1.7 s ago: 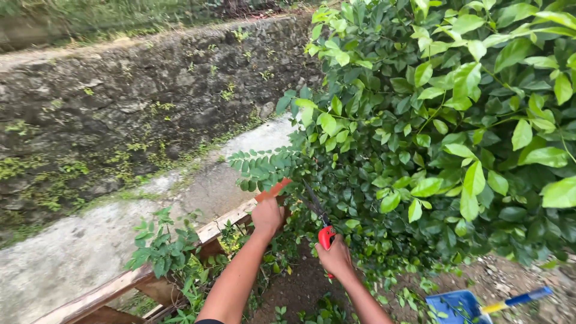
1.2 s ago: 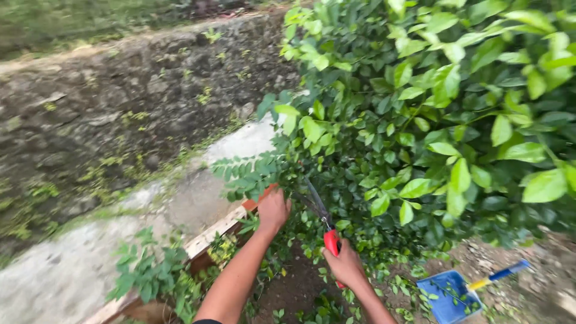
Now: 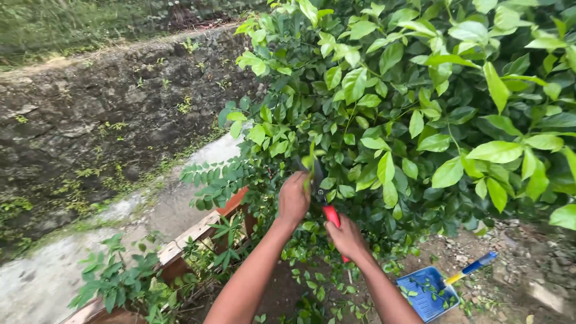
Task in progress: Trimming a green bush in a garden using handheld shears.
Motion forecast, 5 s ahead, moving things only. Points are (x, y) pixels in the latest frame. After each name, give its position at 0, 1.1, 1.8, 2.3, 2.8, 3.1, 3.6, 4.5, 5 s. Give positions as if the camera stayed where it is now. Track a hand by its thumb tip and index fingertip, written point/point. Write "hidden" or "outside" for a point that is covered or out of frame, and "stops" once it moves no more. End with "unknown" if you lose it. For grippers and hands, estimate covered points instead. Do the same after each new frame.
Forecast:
red-handled garden shears: (325, 203) (350, 189) (337, 167) (336, 160) (333, 165) (337, 166) (339, 163) (339, 139) (335, 104)
sprig with large light green leaves: (254, 127) (254, 127) (276, 133) (275, 134) (273, 139) (273, 140) (267, 137) hidden hidden
small light green leafy sprig: hidden hidden hidden hidden hidden hidden hidden (273, 69) (284, 60)
left hand: (311, 179)/(313, 178) (310, 138)/(300, 134) (312, 127)/(316, 132) (309, 133)/(313, 136) (306, 135)/(310, 139) (310, 134)/(314, 142) (304, 128)/(308, 133) (299, 96)/(287, 94) (300, 67)/(298, 75)
right hand: (327, 224)/(329, 226) (347, 221)/(352, 226) (334, 193)/(341, 197) (329, 186)/(337, 190) (329, 191)/(335, 199) (330, 190)/(338, 196) (331, 187)/(338, 194) (332, 160)/(346, 169) (327, 123)/(342, 134)

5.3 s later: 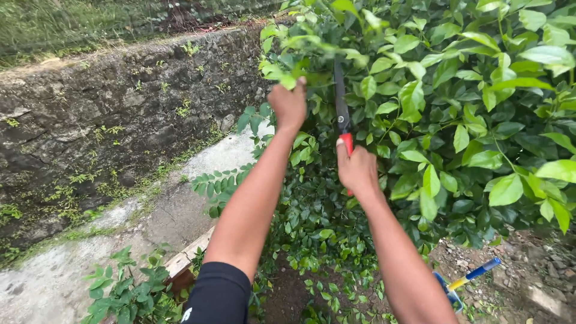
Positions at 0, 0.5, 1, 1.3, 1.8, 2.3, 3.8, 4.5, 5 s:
red-handled garden shears: (344, 126) (361, 177) (361, 170) (353, 150) (358, 189) (388, 187) (363, 242) (364, 223) (365, 221)
left hand: (298, 79)/(303, 87) (283, 142)/(277, 143) (326, 103)/(323, 103) (330, 103)/(329, 103) (312, 121)/(300, 128) (376, 111)/(367, 86) (303, 149)/(298, 137) (363, 158)/(369, 149) (359, 156)/(362, 148)
right hand: (337, 145)/(341, 162) (357, 198)/(367, 208) (356, 187)/(362, 201) (348, 167)/(355, 179) (362, 208)/(359, 222) (398, 204)/(385, 223) (367, 269)/(362, 277) (371, 242)/(362, 256) (369, 245)/(362, 259)

